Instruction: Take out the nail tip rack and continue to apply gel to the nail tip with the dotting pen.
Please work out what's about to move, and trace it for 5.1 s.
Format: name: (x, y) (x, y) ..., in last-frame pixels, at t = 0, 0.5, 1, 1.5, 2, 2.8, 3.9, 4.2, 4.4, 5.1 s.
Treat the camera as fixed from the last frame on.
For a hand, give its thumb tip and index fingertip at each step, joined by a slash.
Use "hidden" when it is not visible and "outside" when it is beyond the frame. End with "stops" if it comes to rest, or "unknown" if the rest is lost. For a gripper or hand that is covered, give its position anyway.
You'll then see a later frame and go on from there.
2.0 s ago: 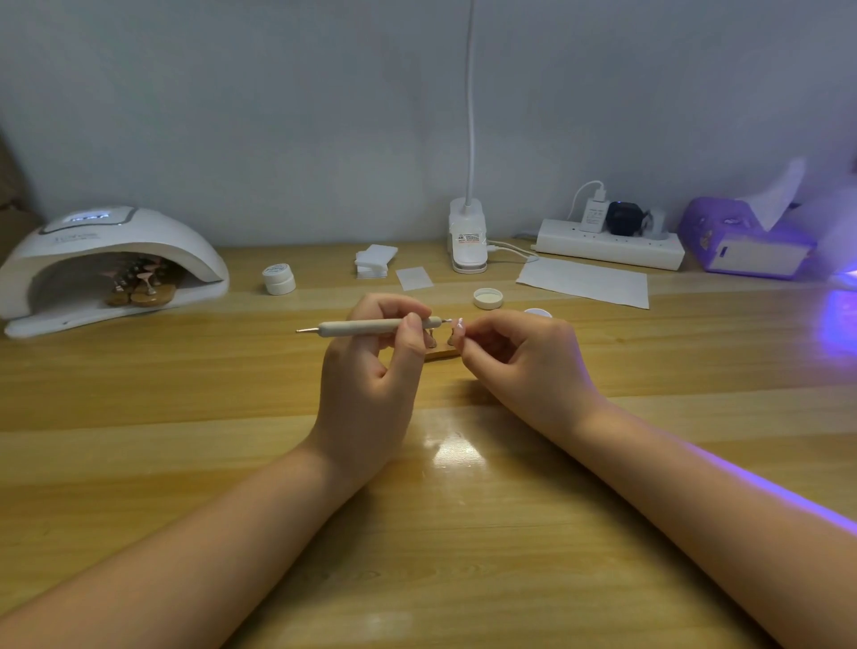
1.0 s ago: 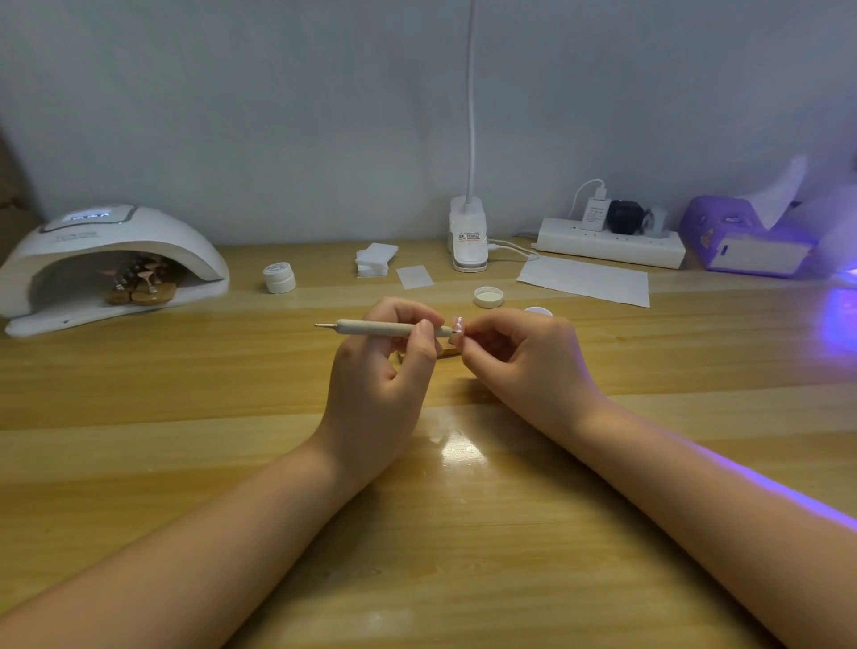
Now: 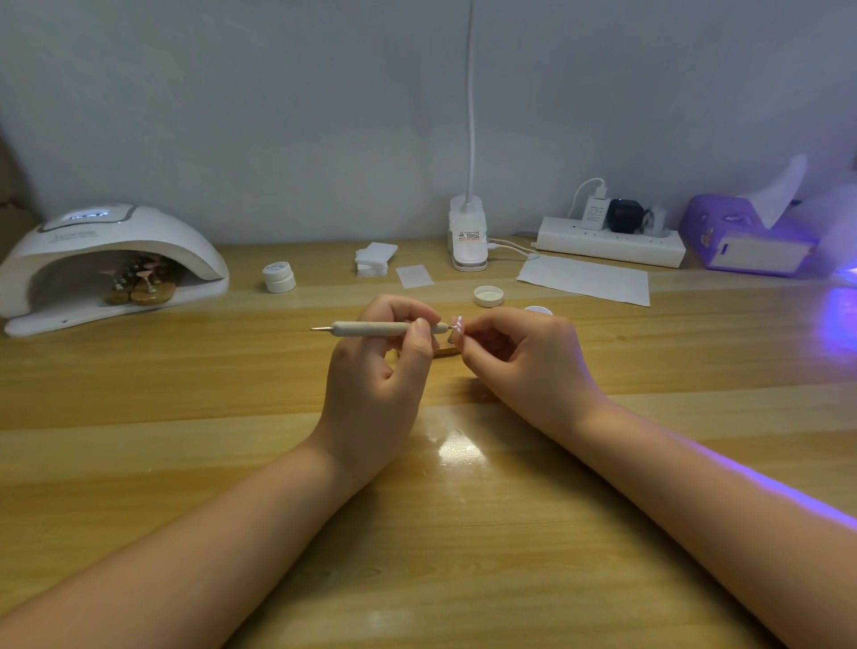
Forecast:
white dotting pen: (386, 329) (389, 333) (389, 333) (388, 332) (391, 334) (371, 323) (360, 312) stops
pink nail tip on metal stand: (458, 327) (458, 327) (458, 328) (460, 327) (459, 327) (462, 323) (476, 323) (481, 322) stops
left hand: (423, 319)/(440, 317) (426, 323)/(442, 321) (426, 325)/(445, 321) (425, 323)/(443, 321) (426, 324)/(445, 322) (406, 306)/(423, 302) (389, 295)/(406, 289) (391, 297)/(407, 293) stops
right hand: (462, 336)/(454, 329) (461, 336)/(454, 329) (462, 335)/(455, 329) (460, 335)/(456, 328) (462, 335)/(457, 328) (461, 330)/(456, 327) (483, 323)/(475, 321) (488, 324)/(483, 338) (484, 324)/(498, 343) (523, 328)/(543, 309)

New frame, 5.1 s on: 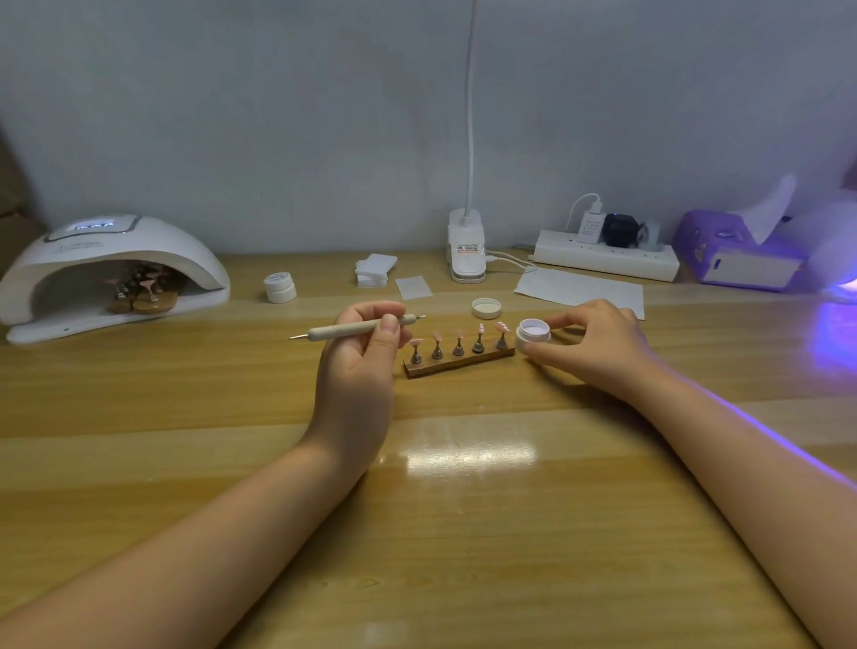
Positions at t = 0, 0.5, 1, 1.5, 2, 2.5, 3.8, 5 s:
white dotting pen: (360, 328) (381, 307) (385, 287) (370, 280) (344, 261) (342, 274) (372, 325) (381, 336)
open white gel jar: (533, 336) (524, 305) (461, 320) (457, 322) (455, 318) (506, 299) (543, 323) (543, 323)
pink nail tip on metal stand: (458, 344) (458, 344) (458, 344) (458, 344) (458, 344) (458, 344) (458, 344) (478, 349)
left hand: (388, 315)/(405, 310) (418, 295)/(432, 285) (425, 286)/(431, 286) (414, 272)/(423, 278) (367, 242)/(384, 258) (365, 261)/(383, 260) (404, 320)/(410, 316) (411, 327)/(418, 319)
right hand: (520, 340)/(540, 322) (509, 320)/(533, 298) (449, 344)/(468, 301) (444, 346)/(466, 302) (434, 338)/(466, 314) (484, 311)/(518, 299) (464, 351)/(472, 353) (478, 349)/(477, 352)

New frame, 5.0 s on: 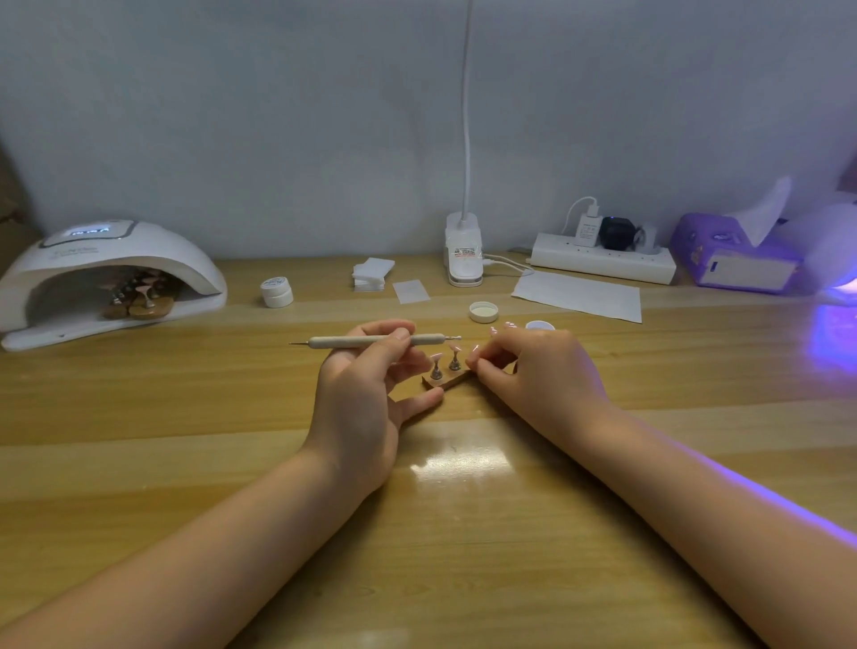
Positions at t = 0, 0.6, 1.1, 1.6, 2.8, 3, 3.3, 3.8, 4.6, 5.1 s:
left hand: (407, 332)/(414, 324) (406, 319)/(414, 321) (421, 332)/(434, 330) (422, 334)/(436, 330) (418, 331)/(431, 329) (421, 335)/(434, 331) (423, 336)/(436, 332) (416, 332)/(430, 325) (428, 338)/(441, 333) (427, 337)/(440, 334)
right hand: (475, 354)/(474, 357) (461, 352)/(457, 348) stops

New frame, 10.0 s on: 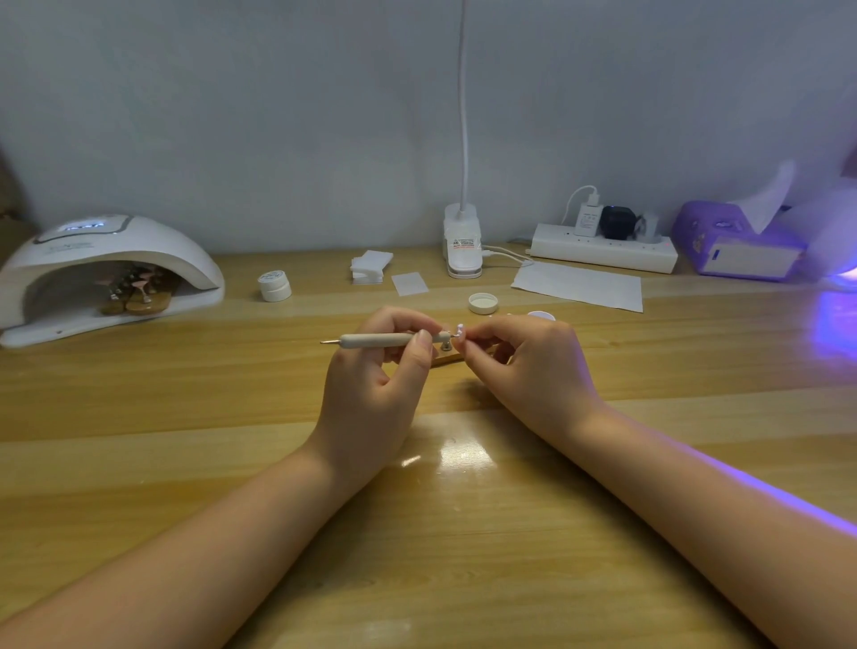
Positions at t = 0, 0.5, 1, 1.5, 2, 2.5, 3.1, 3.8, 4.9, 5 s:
white dotting pen: (392, 340) (390, 340) (391, 340) (388, 340) (391, 341) (391, 341) (393, 341) (373, 325) (388, 338) (386, 338)
left hand: (425, 331)/(441, 330) (427, 332)/(443, 328) (427, 332)/(443, 330) (425, 331)/(442, 329) (427, 331)/(442, 328) (429, 331)/(445, 330) (429, 331)/(444, 328) (405, 312)/(417, 303) (408, 321)/(415, 298) (406, 320)/(413, 297)

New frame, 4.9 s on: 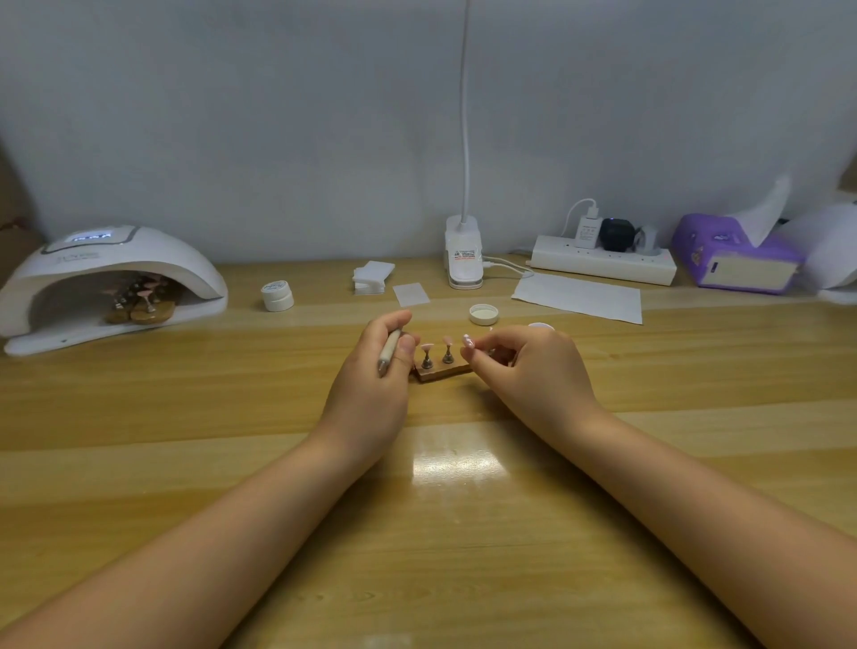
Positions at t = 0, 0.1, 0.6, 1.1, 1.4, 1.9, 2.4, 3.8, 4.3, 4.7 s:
white dotting pen: (390, 349) (387, 349) (388, 351) (397, 355) (390, 351) (382, 338) (348, 283) (337, 276) (332, 277) (348, 295)
open white gel jar: (541, 327) (541, 327) (541, 327) (541, 327) (541, 327) (542, 333) (468, 308) (446, 326) (458, 326) (544, 305)
left hand: (409, 332)/(416, 310) (408, 332)/(415, 309) (407, 333)/(417, 312) (414, 340)/(427, 313) (407, 333)/(423, 309) (403, 318)/(424, 309) (368, 263)/(399, 275) (339, 265)/(378, 266) (338, 268)/(384, 252) (360, 289)/(398, 275)
right hand: (464, 344)/(463, 346) (465, 341)/(463, 346) (469, 345)/(469, 345) (502, 314)/(510, 317) (532, 345)/(553, 281) (526, 342)/(550, 288) (457, 334)/(475, 244) (434, 350)/(451, 262) (441, 339)/(467, 260) (530, 312)/(565, 254)

